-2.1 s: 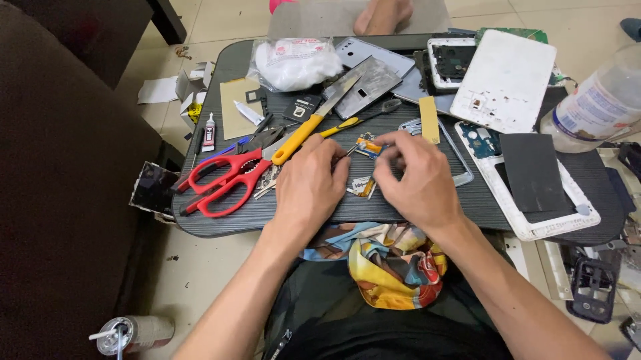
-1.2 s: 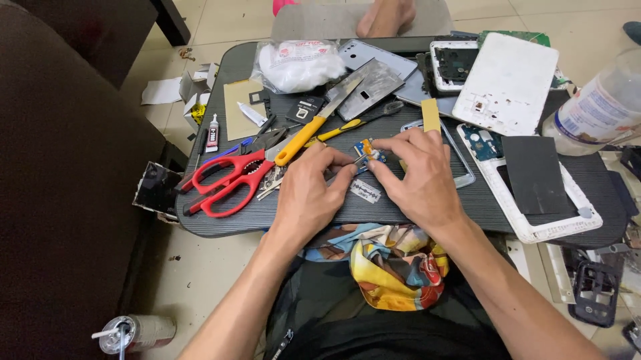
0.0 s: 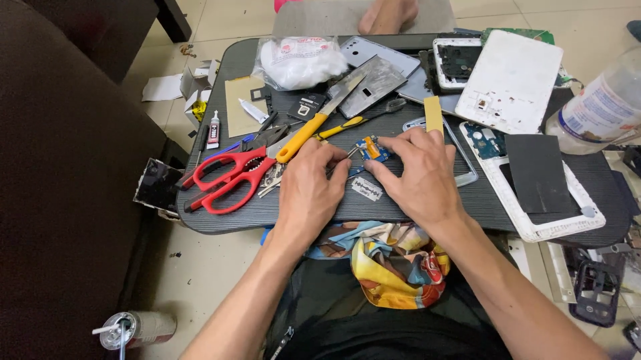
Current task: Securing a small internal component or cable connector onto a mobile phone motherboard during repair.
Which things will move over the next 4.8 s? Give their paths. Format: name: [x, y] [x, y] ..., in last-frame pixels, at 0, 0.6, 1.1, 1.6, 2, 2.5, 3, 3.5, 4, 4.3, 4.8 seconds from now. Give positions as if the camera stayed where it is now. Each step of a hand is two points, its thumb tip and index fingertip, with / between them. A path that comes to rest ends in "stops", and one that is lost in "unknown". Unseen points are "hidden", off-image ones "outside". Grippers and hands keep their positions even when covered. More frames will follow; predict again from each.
blue circuit board with orange flex cable: [373, 149] [371, 149] [371, 149] [371, 148] [371, 148] [370, 150] [371, 150] [369, 145] [360, 142] [369, 149] [379, 157]
metal tweezers: [351, 153] [353, 163] [348, 154] [352, 166] [353, 162] [353, 163] [352, 162] [348, 163] [347, 159] [344, 156] [342, 153]
right hand: [370, 160]/[381, 143] [370, 162]/[379, 143] [370, 163]/[378, 144] [372, 162]/[379, 142] [371, 161]/[379, 142] [373, 163]/[377, 142] [372, 163]/[377, 142] [374, 162]/[378, 143] [372, 162]/[364, 135] [369, 162]/[381, 137] [367, 164]/[393, 150]

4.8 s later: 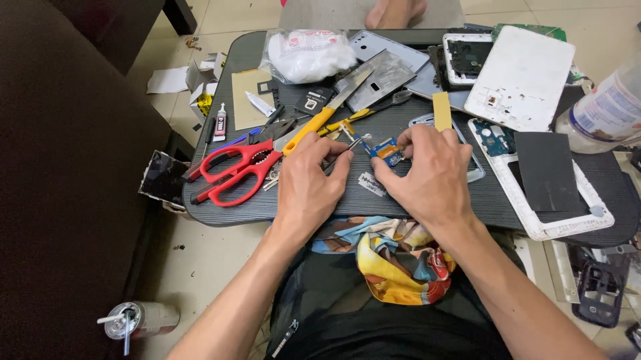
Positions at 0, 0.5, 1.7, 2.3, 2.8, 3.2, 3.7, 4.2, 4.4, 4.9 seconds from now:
blue circuit board with orange flex cable: [387, 152] [386, 154] [390, 153] [391, 155] [392, 155] [394, 153] [357, 137] stops
metal tweezers: [350, 147] [354, 151] [360, 160] [356, 154] [342, 145] [342, 147] [342, 148] [334, 139] [340, 144] [343, 144]
tiny silver metal component: [367, 137] [371, 143] [377, 153] [369, 147] [353, 136] [352, 139] [352, 141] [343, 131] [348, 135] [351, 135]
left hand: [348, 156]/[348, 151] [352, 159]/[351, 156] [355, 167]/[356, 166] [351, 162]/[349, 162] [338, 156]/[336, 156] [337, 156]/[336, 157] [339, 158]/[336, 158] [330, 150]/[328, 149] [337, 155]/[333, 155] [340, 153]/[339, 154]
right hand: [374, 159]/[401, 146] [374, 163]/[397, 149] [378, 162]/[399, 150] [377, 161]/[400, 150] [377, 161]/[399, 150] [380, 158]/[403, 144] [363, 156]/[357, 148] stops

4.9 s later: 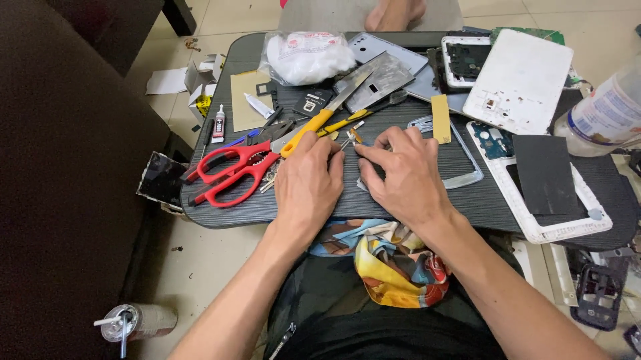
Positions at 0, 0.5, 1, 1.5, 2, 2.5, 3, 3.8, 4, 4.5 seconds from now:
blue circuit board with orange flex cable: [358, 138] [359, 136] [358, 135] [359, 134] [360, 134] [364, 151] stops
metal tweezers: [343, 145] [342, 141] [340, 138] [341, 135] [345, 149] [338, 146] [346, 151] [349, 149] [352, 147] [332, 134]
tiny silver metal component: [351, 136] [351, 133] [350, 131] [349, 127] [354, 141] [351, 136] [358, 143] [359, 141] [359, 141] [343, 125]
left hand: [339, 154]/[338, 154] [338, 150]/[335, 153] [338, 151]/[334, 150] [338, 145]/[334, 145] [341, 157]/[339, 159] [336, 156]/[335, 155] [341, 159]/[340, 161] [348, 157]/[342, 158] [344, 157]/[341, 162] [330, 144]/[325, 143]
right hand: [363, 160]/[357, 151] [363, 159]/[358, 152] [362, 159]/[359, 151] [362, 159]/[359, 152] [364, 159]/[359, 150] [365, 155]/[376, 157] [370, 151]/[364, 153] [370, 153]/[365, 154] [369, 152]/[363, 154] [370, 152]/[367, 149]

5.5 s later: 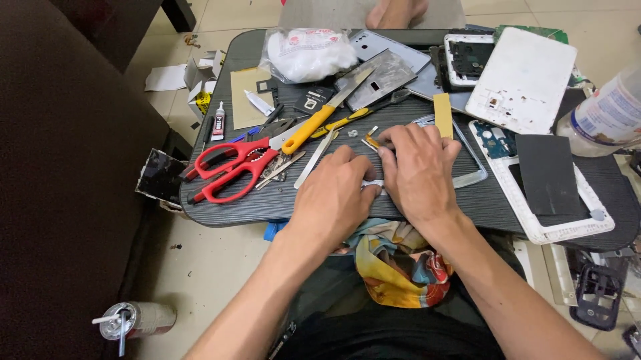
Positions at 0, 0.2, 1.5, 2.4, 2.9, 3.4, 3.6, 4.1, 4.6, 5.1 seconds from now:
blue circuit board with orange flex cable: [374, 142] [376, 142] [380, 149] [379, 178] [377, 178] [377, 179] [376, 179] [374, 179] [394, 175] [374, 178]
double-edge razor blade: [373, 185] [371, 181] [365, 162] [367, 169] [364, 168] [365, 170] [364, 169] [364, 159] [354, 160] [347, 170]
left hand: [371, 192]/[367, 180] [368, 189]/[364, 182] [361, 159]/[363, 157] [366, 167]/[363, 165] [367, 166]/[363, 162] [363, 167]/[364, 166] [361, 165]/[363, 164] [358, 151]/[359, 150] [355, 157]/[353, 152] [359, 169]/[360, 159]
right hand: [381, 150]/[382, 141] [376, 150]/[381, 138] [385, 150]/[376, 155] [387, 168]/[380, 177] [382, 167]/[378, 178] [384, 170]/[379, 178] [383, 169]/[378, 179] [384, 173]/[379, 183] [371, 172]/[374, 174] [375, 164]/[377, 176]

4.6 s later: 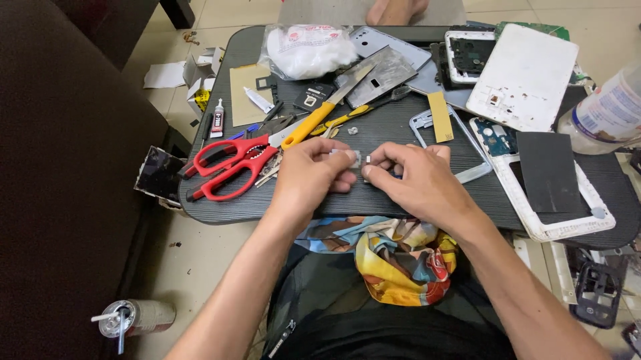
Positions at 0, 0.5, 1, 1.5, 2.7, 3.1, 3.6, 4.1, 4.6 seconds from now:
blue circuit board with orange flex cable: [391, 173] [370, 176] [378, 173] [379, 166] [424, 126] [424, 126] [427, 131] stops
metal tweezers: [327, 133] [327, 133] [327, 133] [327, 133] [325, 141] [329, 133] [333, 145] [339, 139] [366, 157]
double-edge razor blade: [350, 158] [343, 168] [344, 169] [345, 169] [345, 172] [345, 172] [345, 172] [345, 172] hidden
tiny silver metal component: [353, 130] [353, 130] [353, 130] [353, 130] [353, 130] [353, 130] [353, 130] [354, 132] [380, 153]
left hand: [351, 155]/[349, 150] [354, 167]/[355, 157] [364, 176]/[358, 178] [350, 168]/[348, 164] [317, 154]/[312, 145] [323, 146]/[317, 139] [334, 155]/[323, 137] [338, 148]/[335, 143] [356, 166]/[359, 161]
right hand: [367, 170]/[370, 172] [372, 161]/[373, 174] [381, 148]/[376, 167] [380, 160]/[385, 166] [386, 163]/[384, 158] [384, 165]/[384, 163] [385, 164]/[382, 163] [386, 165]/[384, 165] [388, 170]/[384, 166]

